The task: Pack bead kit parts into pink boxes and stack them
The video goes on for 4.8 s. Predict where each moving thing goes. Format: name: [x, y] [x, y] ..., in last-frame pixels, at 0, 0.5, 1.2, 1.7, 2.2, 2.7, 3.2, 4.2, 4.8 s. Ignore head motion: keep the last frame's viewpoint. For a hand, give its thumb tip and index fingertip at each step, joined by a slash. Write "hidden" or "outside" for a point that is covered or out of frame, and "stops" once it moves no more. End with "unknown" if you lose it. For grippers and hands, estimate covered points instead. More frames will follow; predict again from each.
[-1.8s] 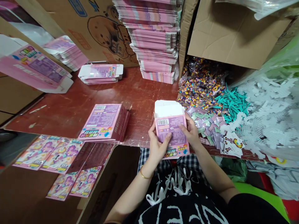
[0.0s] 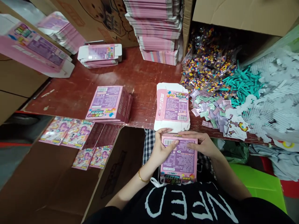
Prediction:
pink bead kit box: [179, 158] [97, 100] [100, 97] stops
pink bead kit box: [172, 108] [172, 108] [172, 110] [177, 132] [183, 162] [185, 163] [181, 134] [176, 125] [168, 111]
left hand: [179, 145]/[168, 133] [79, 90]/[78, 91] [161, 122]/[155, 106] [171, 133]/[173, 134] [180, 137]/[172, 138] [184, 140]/[181, 139] [158, 125]/[152, 124] [182, 118]/[169, 106] [189, 107]/[199, 115]
right hand: [187, 148]/[183, 139] [187, 127]/[185, 126] [172, 96]/[175, 90] [188, 108]/[190, 104] [193, 138]/[191, 139] [196, 137]/[194, 136] [210, 149]/[205, 140] [196, 95]/[192, 98] [203, 116]/[198, 111]

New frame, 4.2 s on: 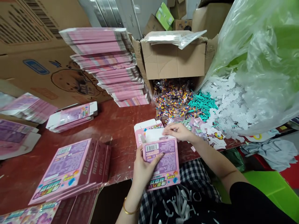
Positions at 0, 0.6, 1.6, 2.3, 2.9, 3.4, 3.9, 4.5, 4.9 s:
pink bead kit box: [161, 161] [150, 149] stops
bag of colored beads: hidden [174, 145] [195, 170] [194, 170] [185, 156] [188, 159] [185, 158] [181, 157] [176, 160]
pattern card with white pegboard: hidden hidden [219, 133] [221, 115] [183, 145] [181, 147] [174, 151] [174, 144] [171, 145]
teal T-shaped tool: hidden hidden hidden hidden hidden hidden hidden [209, 95] [169, 138]
left hand: [160, 153]/[147, 145] [161, 143]/[175, 144] [199, 167]/[196, 165] [189, 157]/[191, 160] [184, 150]/[182, 146] [183, 152]/[181, 147] [179, 154]/[178, 152] [176, 146]/[172, 142] [171, 148]/[169, 141]
right hand: [165, 129]/[165, 130] [178, 143]/[172, 142] [219, 129]/[224, 130] [222, 108]/[226, 109] [184, 141]/[184, 139] [183, 149]/[186, 128] [204, 90]/[207, 82] [208, 96]/[208, 96] [177, 162]/[173, 152]

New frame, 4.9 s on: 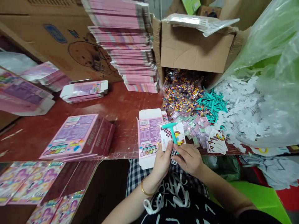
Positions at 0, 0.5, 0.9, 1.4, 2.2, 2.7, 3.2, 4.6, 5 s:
pink bead kit box: [150, 137] [150, 137] [154, 136] [156, 136] [159, 159] [168, 196] [166, 199] hidden [60, 133]
bag of colored beads: [174, 152] [167, 155] hidden hidden hidden hidden hidden hidden hidden
pattern card with white pegboard: [172, 137] [158, 140] [154, 107] hidden hidden hidden hidden hidden hidden
teal T-shaped tool: [171, 130] [161, 136] [158, 105] [159, 118] [162, 155] hidden hidden hidden hidden
left hand: [172, 140]/[171, 133] [165, 147]/[164, 135] [158, 142]/[141, 125] [157, 142]/[141, 127] [153, 180]/[117, 165] [162, 193]/[154, 170] [161, 180]/[151, 168] unknown
right hand: [175, 154]/[173, 144] [165, 141]/[171, 130] [153, 105]/[158, 99] [147, 118]/[155, 120] [166, 170]/[172, 142] [173, 185]/[178, 183] [173, 181]/[178, 166] [168, 140]/[167, 139] [153, 121]/[155, 116]

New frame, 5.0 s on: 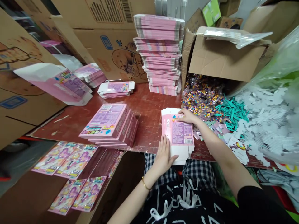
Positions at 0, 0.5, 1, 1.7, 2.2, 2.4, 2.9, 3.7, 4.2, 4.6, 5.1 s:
pink bead kit box: [178, 133] [188, 168] [189, 186] [191, 196] [196, 191] [196, 192] [192, 176] [191, 169] [202, 162] [184, 145] [182, 139]
small lilac sachet: hidden hidden hidden hidden hidden hidden hidden hidden hidden [197, 115] [192, 109]
left hand: [178, 155]/[171, 137] [181, 167]/[183, 164] [185, 157]/[179, 156] [185, 165]/[182, 165] [192, 168]/[188, 163] [192, 169]/[187, 165] [175, 152]/[172, 153] [169, 155]/[164, 142] [190, 161]/[182, 134] [187, 150]/[175, 139] [183, 135]/[175, 126]
right hand: [176, 120]/[178, 116] [195, 141]/[199, 132] [199, 153]/[195, 156] [199, 162]/[197, 162] [208, 173]/[209, 156] [209, 171]/[209, 163] [217, 178]/[214, 153] [224, 167]/[220, 159] [229, 160]/[226, 156] [193, 117]/[194, 117] [196, 106]/[197, 103]

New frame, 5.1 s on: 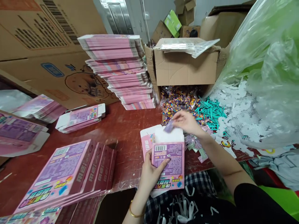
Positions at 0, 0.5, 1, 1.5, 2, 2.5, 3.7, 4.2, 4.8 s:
pink bead kit box: [168, 163] [162, 159] stops
bag of colored beads: hidden [181, 109] [185, 165] [189, 173] [193, 181] [189, 174] [198, 192] [202, 192] [203, 192]
pattern card with white pegboard: hidden hidden [223, 137] [224, 132] [248, 134] [242, 136] [189, 172] [193, 171] [194, 172]
teal T-shaped tool: hidden hidden hidden hidden hidden hidden [202, 118] [199, 119] [211, 114]
left hand: [167, 159]/[156, 150] [158, 160]/[151, 148] [190, 173]/[185, 173] [191, 169]/[192, 170] [193, 171]/[194, 173] [193, 178]/[192, 170] [196, 177]/[194, 170] [200, 176]/[199, 170] [199, 177]/[196, 165]
right hand: [172, 123]/[173, 118] [184, 113]/[180, 107] [215, 145]/[217, 131] [223, 136]/[226, 131] [246, 132]/[252, 130] [245, 136]/[250, 131] [200, 122]/[200, 119] [198, 122]/[197, 117] [217, 112]/[210, 110]

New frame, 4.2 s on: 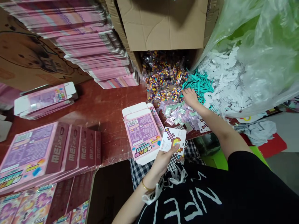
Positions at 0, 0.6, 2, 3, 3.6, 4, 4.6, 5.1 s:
pink bead kit box: [143, 134] [143, 134] [140, 132] [146, 136] [140, 129] [134, 127] [137, 135] [141, 134]
pattern card with white pegboard: [173, 141] [174, 142] [133, 114] hidden hidden hidden hidden hidden
teal T-shaped tool: [184, 95] [194, 86] [138, 110] hidden [142, 133] hidden hidden hidden
left hand: [179, 145]/[180, 140] [176, 145]/[177, 137] [147, 140]/[129, 131] [144, 141]/[128, 131] [140, 141]/[105, 132] [123, 132]/[114, 133] [130, 140]/[129, 136] [139, 148]/[115, 141]
right hand: [183, 97]/[182, 92] [199, 82]/[194, 82] [134, 112]/[138, 106] [148, 118]/[149, 115] [143, 132]/[142, 124] [145, 127]/[153, 120] [150, 132]/[136, 129] [152, 139]/[146, 122]

